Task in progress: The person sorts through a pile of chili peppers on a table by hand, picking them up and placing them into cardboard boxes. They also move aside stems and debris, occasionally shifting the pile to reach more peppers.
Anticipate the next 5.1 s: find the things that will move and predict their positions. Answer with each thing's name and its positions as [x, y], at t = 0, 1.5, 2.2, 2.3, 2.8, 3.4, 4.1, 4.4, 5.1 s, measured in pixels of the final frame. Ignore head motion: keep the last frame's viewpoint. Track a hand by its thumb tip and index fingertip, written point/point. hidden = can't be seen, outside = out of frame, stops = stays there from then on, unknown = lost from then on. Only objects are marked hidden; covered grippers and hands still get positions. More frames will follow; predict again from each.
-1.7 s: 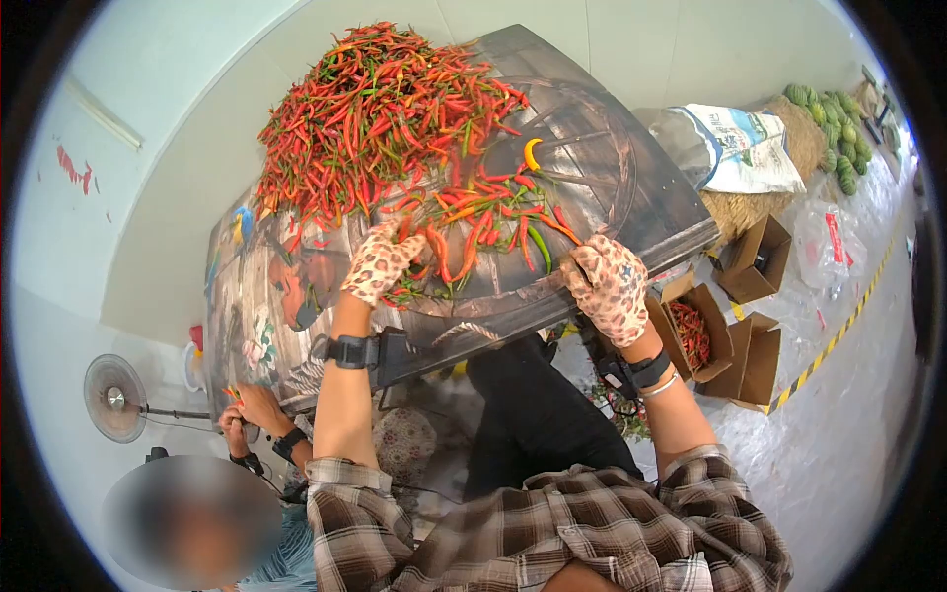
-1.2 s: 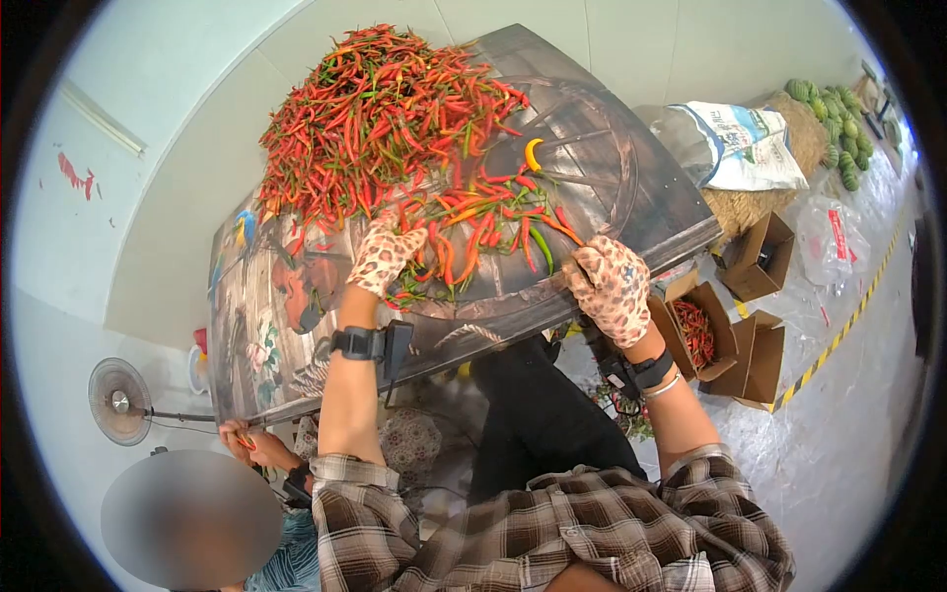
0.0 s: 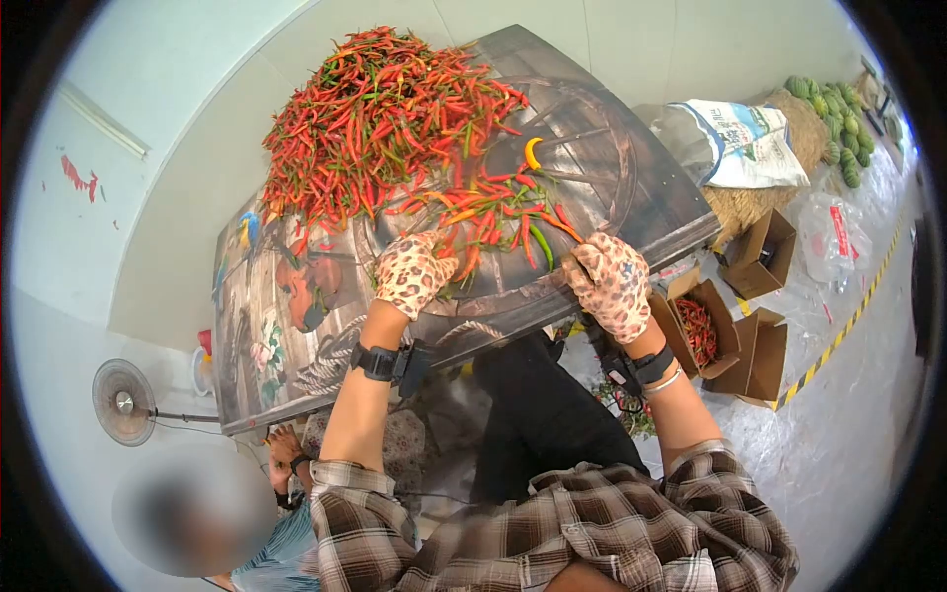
left hand: [457, 262]/[434, 235] [456, 235]/[438, 212] [427, 218]/[404, 204] [432, 220]/[411, 201] [430, 218]/[433, 193] [441, 227]/[441, 208] [352, 235]/[345, 210] [380, 244]/[367, 230] [370, 261]/[370, 252]
right hand: [572, 272]/[575, 259] [571, 272]/[576, 259] [571, 272]/[578, 260] [570, 272]/[578, 260] [573, 271]/[576, 258] [568, 270]/[572, 258] [567, 255]/[565, 244] [494, 259]/[487, 242] [411, 261]/[413, 261]

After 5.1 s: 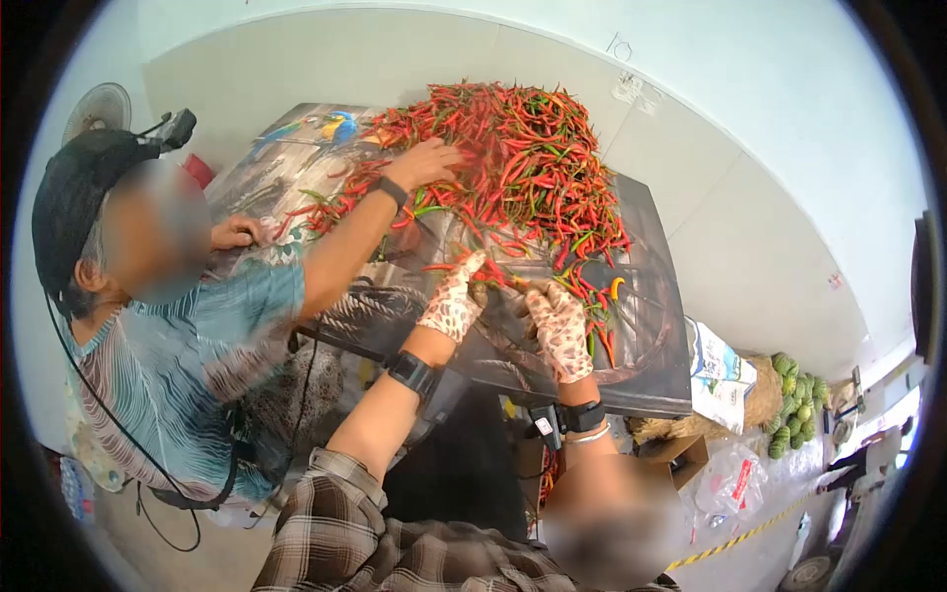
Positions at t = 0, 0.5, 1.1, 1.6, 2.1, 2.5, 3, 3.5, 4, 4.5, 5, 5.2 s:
bunch of red chilies: hidden hidden hidden [503, 302] [510, 296] [524, 284] [637, 319] [656, 358] [656, 358] [657, 378] [609, 489] [599, 485]
left hand: [476, 262]/[478, 255] [494, 268]/[502, 267] [485, 272]/[495, 282] [489, 281]/[501, 281] [511, 308]/[521, 280] [529, 329]/[534, 288] [476, 279]/[459, 252] [535, 287]/[505, 251] [526, 310]/[515, 277] [467, 322]/[455, 291] stops
right hand: [532, 294]/[526, 294] [518, 292]/[520, 277] [514, 294]/[518, 288] [538, 289]/[549, 266] [498, 309]/[510, 264] [517, 310]/[526, 280] [620, 323]/[621, 316] [644, 356]/[645, 352] [645, 359]/[644, 355] [647, 380]/[645, 374] [600, 490]/[599, 485] [590, 484]/[589, 480]

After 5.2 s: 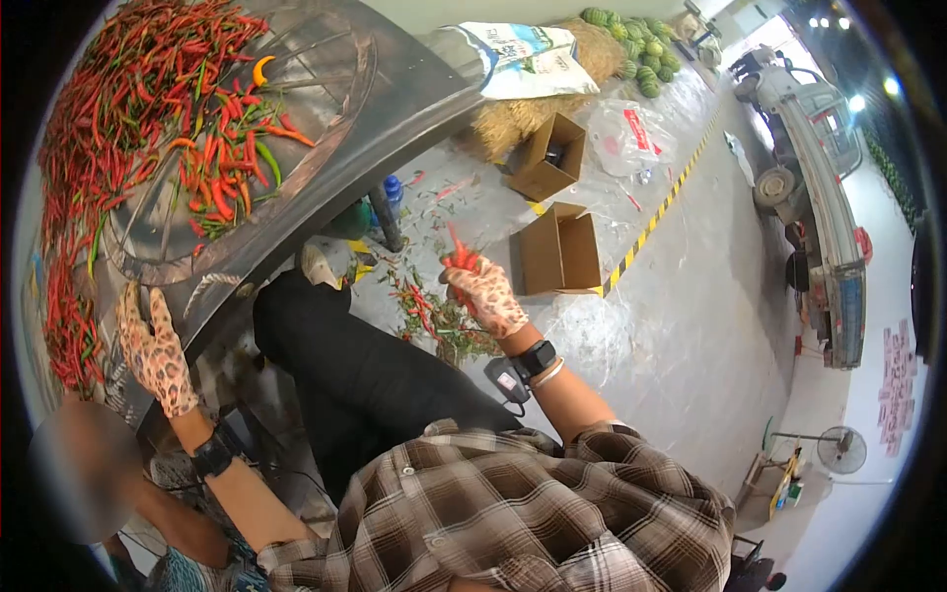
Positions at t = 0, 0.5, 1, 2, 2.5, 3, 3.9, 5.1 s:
empty cardboard box: [559, 250] [559, 250] [559, 250] [559, 250] [559, 250] [559, 250] [561, 240] [486, 240]
bunch of red chilies: [462, 263] [439, 278] [437, 281] [425, 289] [555, 255] [605, 279] [567, 254] [453, 241]
left hand: [152, 298]/[133, 284] [153, 297]/[133, 286] [151, 298]/[133, 283] [150, 301]/[128, 293] [153, 297]/[130, 291] [120, 347]/[127, 315] [258, 341]/[241, 315] [289, 346]/[283, 311]
right hand: [449, 273]/[447, 267] [431, 291]/[429, 290] [429, 297]/[430, 298] [414, 301]/[412, 298] [544, 269]/[543, 267] [596, 278]/[596, 276] [560, 258]/[561, 259] [450, 247]/[451, 243]

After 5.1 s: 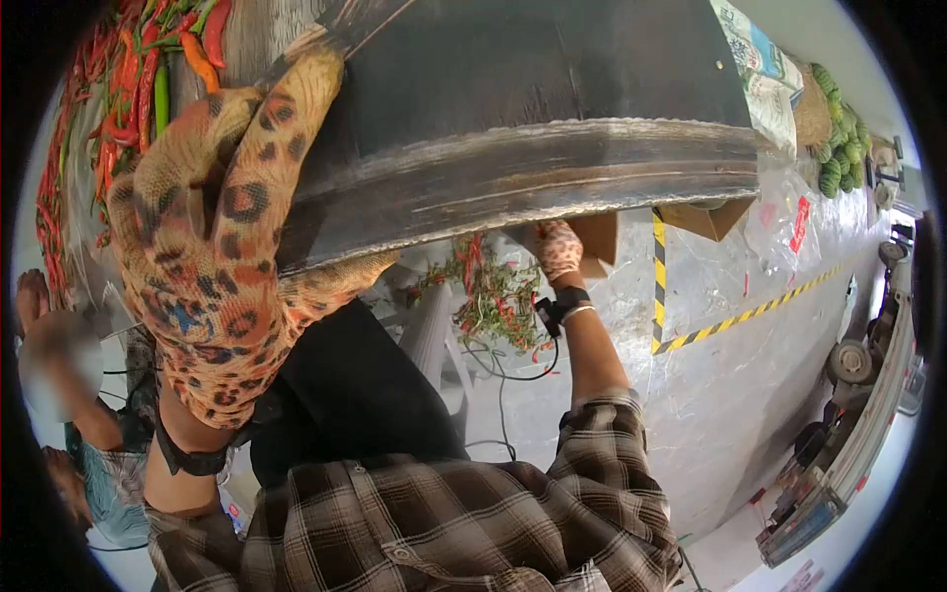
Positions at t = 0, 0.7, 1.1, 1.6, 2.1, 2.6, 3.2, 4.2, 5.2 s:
empty cardboard box: [583, 243] [552, 229] [556, 215] [550, 204] stops
bunch of red chilies: [545, 226] [564, 207] hidden hidden hidden hidden hidden hidden hidden
left hand: [231, 348]/[227, 312] [304, 253]/[286, 185] [331, 235]/[299, 109] [343, 274]/[266, 102] [56, 293]/[43, 247] [70, 278]/[61, 241] [69, 281]/[60, 249] stops
right hand: [536, 231]/[541, 225] [552, 207]/[571, 189] [566, 234]/[573, 222] [529, 306]/[533, 290] [303, 369]/[223, 352] [118, 142]/[152, 70] unknown

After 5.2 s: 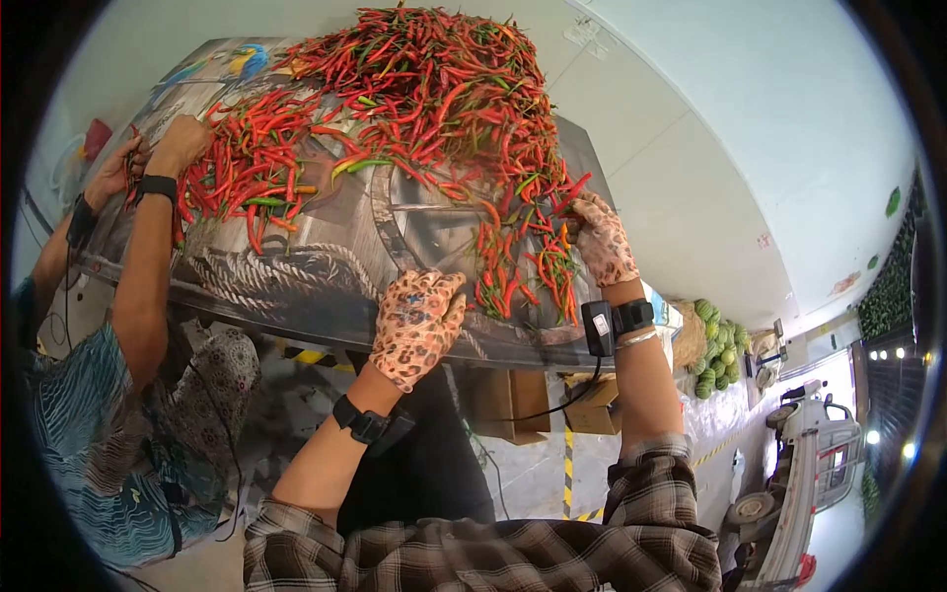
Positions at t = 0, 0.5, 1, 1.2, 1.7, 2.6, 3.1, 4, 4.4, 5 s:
curved yellow chili: [564, 232] [564, 232] [564, 232] [564, 232] [564, 232] [627, 239] [640, 382] hidden hidden hidden
right hand: [575, 205]/[566, 196] [566, 211]/[556, 203] [493, 217]/[509, 203] [492, 221]/[505, 209] [591, 204]/[591, 206] [624, 249]/[618, 247] [634, 388]/[630, 382] [597, 383]/[598, 375] [548, 324]/[547, 316] [544, 301]/[547, 292]

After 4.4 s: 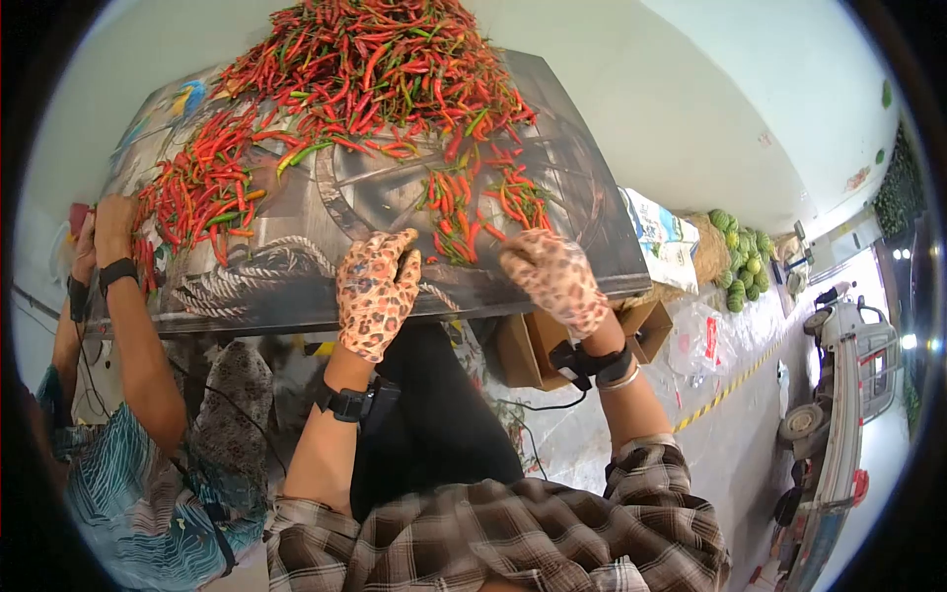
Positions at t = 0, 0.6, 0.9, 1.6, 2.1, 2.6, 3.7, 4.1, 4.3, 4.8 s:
handful of red and green chilies: hidden hidden hidden hidden hidden hidden [468, 107] [455, 119] [413, 149] [417, 184]
right hand: [509, 259]/[510, 252] [503, 237]/[508, 226] [558, 224]/[564, 204] [438, 254]/[416, 199] [506, 220]/[489, 193] [474, 164]/[452, 134] [483, 105]/[498, 81] [466, 143]/[473, 110] [446, 175]/[433, 143] [460, 247]/[438, 211]

